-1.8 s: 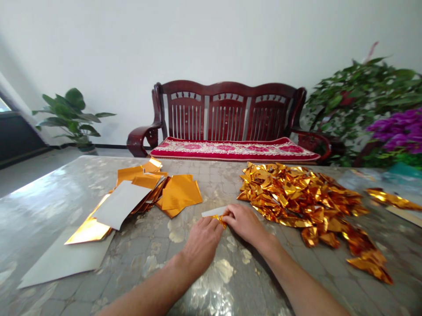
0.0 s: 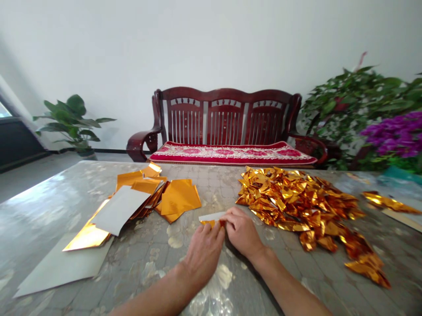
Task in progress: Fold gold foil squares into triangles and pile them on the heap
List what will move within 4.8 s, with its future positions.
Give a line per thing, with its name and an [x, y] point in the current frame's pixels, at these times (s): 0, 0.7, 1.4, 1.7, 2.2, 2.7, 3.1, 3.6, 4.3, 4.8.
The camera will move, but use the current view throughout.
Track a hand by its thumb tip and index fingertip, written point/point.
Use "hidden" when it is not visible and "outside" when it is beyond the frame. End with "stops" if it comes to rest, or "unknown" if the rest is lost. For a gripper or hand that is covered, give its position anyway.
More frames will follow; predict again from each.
left hand: [216, 241]/[223, 232] [200, 226]/[207, 225] [208, 221]/[209, 217] [211, 219]/[210, 218] [213, 216]/[209, 213] [203, 217]/[209, 216] [212, 232]/[218, 225] [210, 233]/[216, 228] [209, 231]/[218, 224] [212, 236]/[218, 231]
right hand: [229, 221]/[219, 222] [213, 228]/[217, 228] [220, 218]/[223, 224] [222, 217]/[224, 224] [219, 217]/[223, 224] [217, 220]/[217, 225] [221, 218]/[218, 218] [230, 212]/[219, 210] [221, 219]/[216, 218] [219, 223]/[220, 227]

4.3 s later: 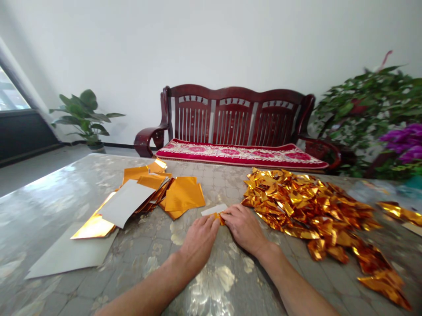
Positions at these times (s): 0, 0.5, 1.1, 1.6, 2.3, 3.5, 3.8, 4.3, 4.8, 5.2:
folded gold foil sheet: [216, 212] [216, 217] [214, 217] [217, 217] [217, 221] [219, 227] [220, 228] [219, 228] [220, 230] [225, 220]
left hand: [212, 232]/[221, 225] [215, 236]/[221, 231] [227, 251]/[222, 228] [223, 233]/[220, 231] [211, 218]/[212, 209] [211, 222]/[209, 227] [210, 231]/[210, 231] [212, 227]/[209, 229] [212, 228]/[208, 228] [215, 220]/[213, 222]
right hand: [225, 219]/[220, 219] [223, 224]/[224, 228] [221, 222]/[217, 223] [225, 218]/[218, 209] [226, 219]/[223, 213] [227, 221]/[225, 227] [228, 222]/[224, 228] [228, 222]/[230, 230] [228, 225]/[230, 221] [233, 219]/[235, 221]

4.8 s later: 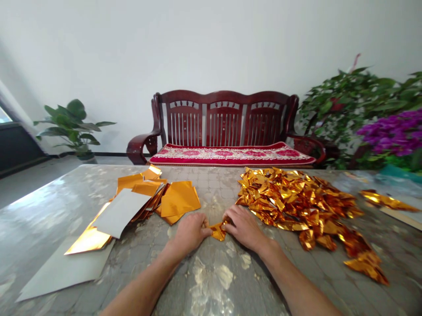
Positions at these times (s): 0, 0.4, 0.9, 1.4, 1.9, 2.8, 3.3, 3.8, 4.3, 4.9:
folded gold foil sheet: [218, 231] [221, 220] [224, 221] [225, 220] [224, 218] [213, 209] [215, 211] [218, 217] [220, 217] [221, 219]
left hand: [210, 229]/[205, 229] [211, 221]/[210, 223] [220, 220]/[222, 223] [215, 223]/[220, 221] [216, 215]/[216, 221] [214, 215]/[213, 219] [219, 219]/[223, 217] [215, 214]/[214, 217] [217, 215]/[219, 212] [221, 216]/[222, 211]
right hand: [224, 225]/[226, 221] [228, 219]/[230, 220] [227, 219]/[230, 222] [227, 221]/[228, 223] [234, 215]/[232, 220] [210, 229]/[212, 210] [222, 219]/[215, 213] [226, 218]/[226, 207] [227, 213]/[225, 214] [226, 214]/[223, 216]

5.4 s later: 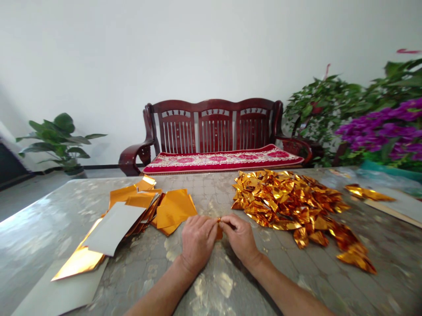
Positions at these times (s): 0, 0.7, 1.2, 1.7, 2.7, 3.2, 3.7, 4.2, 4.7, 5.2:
folded gold foil sheet: [219, 227] [218, 228] [219, 227] [218, 229] [216, 219] [215, 222] [216, 225] [217, 228] [219, 239] [219, 234]
left hand: [216, 223]/[218, 223] [216, 223]/[215, 228] [217, 227]/[218, 226] [213, 224]/[215, 230] [211, 219]/[210, 225] [210, 219]/[204, 210] [209, 217]/[205, 225] [214, 220]/[207, 229] [219, 231]/[219, 235] [217, 224]/[215, 232]
right hand: [221, 222]/[218, 225] [223, 222]/[220, 219] [227, 218]/[226, 222] [229, 219]/[228, 223] [227, 217]/[226, 218] [226, 220]/[225, 225] [225, 221]/[222, 226] [226, 223]/[224, 229] [225, 230]/[223, 237] [230, 211]/[227, 217]

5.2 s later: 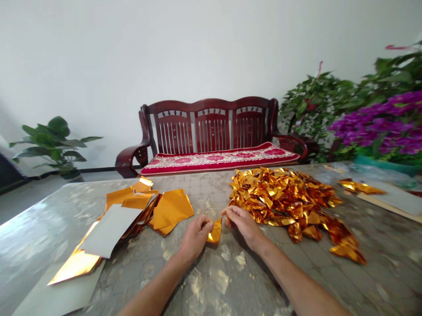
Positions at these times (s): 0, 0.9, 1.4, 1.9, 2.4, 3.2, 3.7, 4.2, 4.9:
folded gold foil sheet: [215, 232] [216, 229] [214, 230] [214, 231] [214, 234] [219, 218] [215, 219] stops
left hand: [213, 222]/[211, 230] [213, 221]/[214, 228] [215, 223]/[215, 228] [216, 223]/[215, 229] [218, 223]/[216, 229] [197, 208]/[210, 215] [207, 215]/[208, 221] [204, 211]/[207, 215] [207, 213]/[203, 218]
right hand: [226, 209]/[223, 215] [220, 217]/[217, 218] [219, 220]/[218, 220] [219, 218]/[218, 222] [217, 221]/[220, 222] [228, 207]/[229, 212] [223, 211]/[227, 214] stops

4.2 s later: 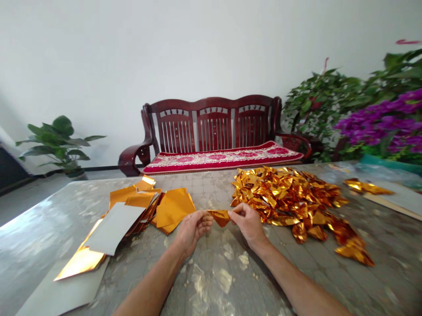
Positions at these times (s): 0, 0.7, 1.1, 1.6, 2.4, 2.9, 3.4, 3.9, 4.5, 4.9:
left hand: [207, 210]/[210, 214] [210, 212]/[206, 217] [208, 215]/[202, 213] [206, 218]/[209, 217] [208, 222]/[213, 225] [210, 226]/[216, 229] [212, 223]/[219, 222] [211, 220]/[213, 223] [208, 217]/[212, 214] [210, 218]/[214, 214]
right hand: [227, 210]/[233, 214] [226, 212]/[231, 216] [227, 213]/[232, 217] [226, 217]/[229, 213] [230, 225]/[223, 225] [231, 225]/[219, 228] [230, 219]/[221, 222] [225, 220]/[225, 225] [222, 217]/[218, 217] [222, 216]/[217, 218]

